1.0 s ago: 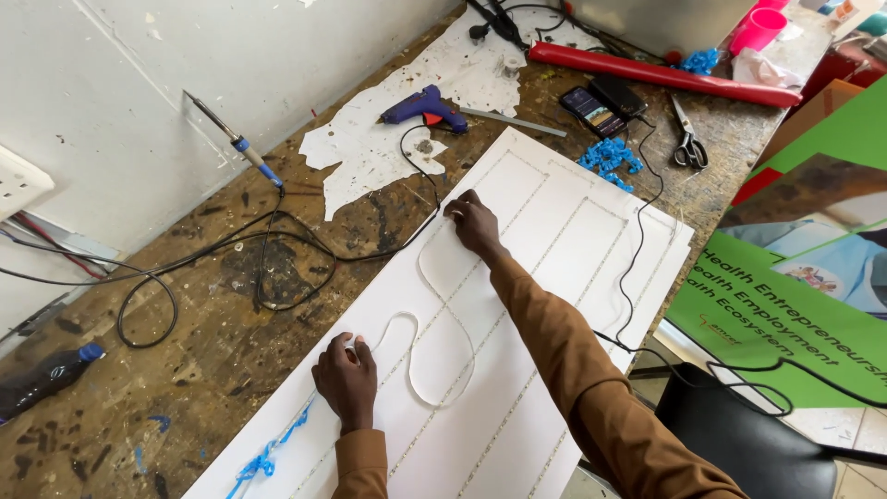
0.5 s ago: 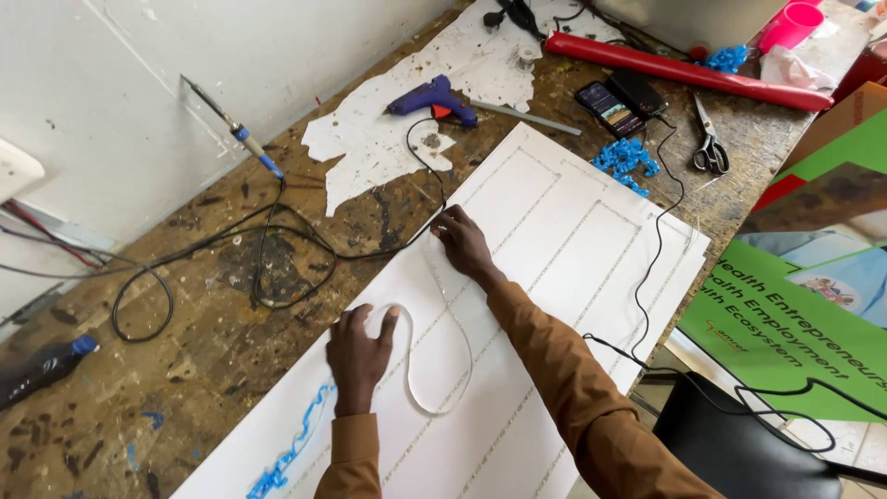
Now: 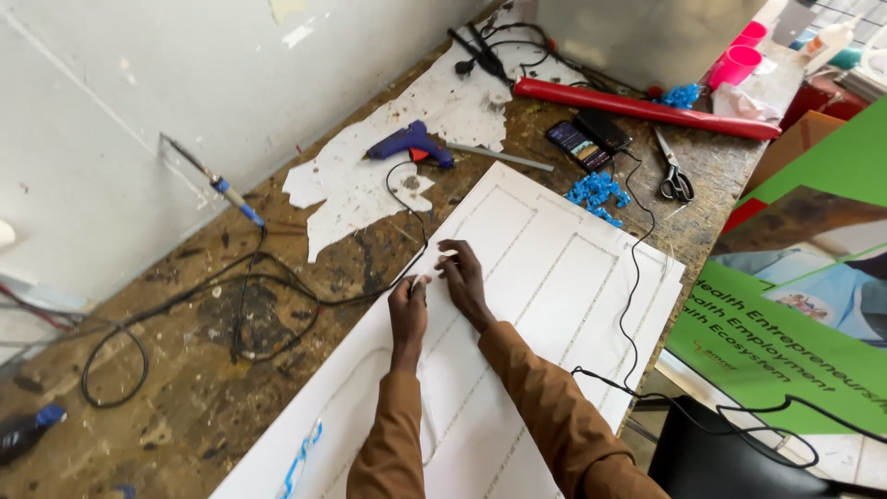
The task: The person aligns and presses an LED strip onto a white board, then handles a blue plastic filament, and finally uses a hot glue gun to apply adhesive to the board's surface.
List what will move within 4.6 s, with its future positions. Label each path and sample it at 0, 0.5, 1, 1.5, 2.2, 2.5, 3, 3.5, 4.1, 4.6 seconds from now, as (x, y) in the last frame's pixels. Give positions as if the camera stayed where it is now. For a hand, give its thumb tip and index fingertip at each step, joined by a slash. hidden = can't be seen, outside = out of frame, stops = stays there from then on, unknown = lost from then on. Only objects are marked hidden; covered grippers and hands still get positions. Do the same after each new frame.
white LED strip: (421, 353) (432, 330) (438, 302) (419, 315) (334, 375) (314, 403) (261, 462) outside outside outside
curly blue backing tape: (301, 459) (301, 459) (301, 459) (301, 459) outside outside outside outside outside outside
left hand: (423, 279)/(431, 282) (429, 274)/(441, 273) (433, 270)/(447, 272) (418, 312)/(415, 335) (305, 410)/(305, 444) (266, 470)/outside outside outside outside outside
right hand: (442, 254)/(438, 243) (488, 219)/(487, 197) (491, 217)/(490, 192) (488, 215)/(490, 190) (488, 226)/(499, 193) (422, 332)/(433, 305) (352, 452)/(351, 419) outside outside outside

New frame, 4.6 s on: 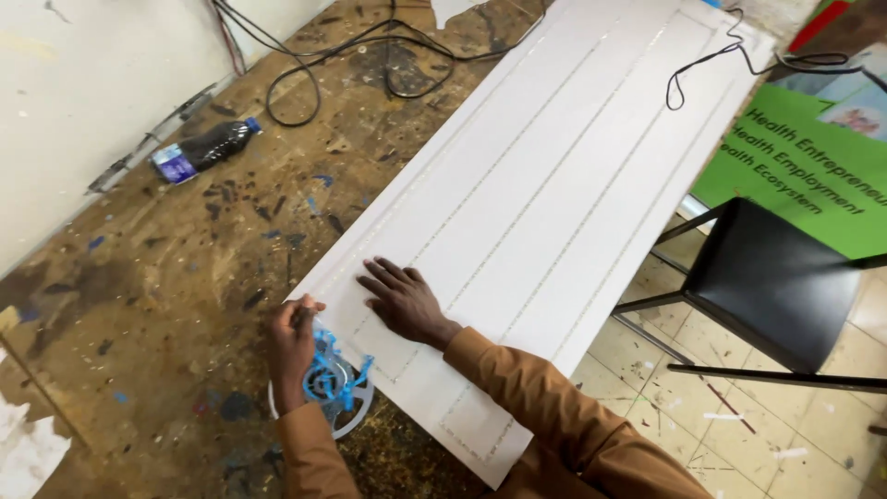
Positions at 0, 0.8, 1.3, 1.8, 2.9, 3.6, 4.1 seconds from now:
white LED strip: (423, 177) (409, 189) (408, 188) (416, 182) (429, 176) (429, 164) (427, 167)
left hand: (311, 304)/(321, 316) (299, 315)/(308, 322) (300, 315)/(305, 321) (301, 316)/(306, 323) (305, 320)/(308, 325) (293, 319)/(300, 320) (294, 317)/(304, 322)
right hand: (365, 303)/(358, 280) (367, 303)/(361, 272) (368, 303)/(362, 272) (367, 303)/(363, 272) (359, 293)/(353, 258) (372, 269)/(378, 238) (375, 269)/(379, 244)

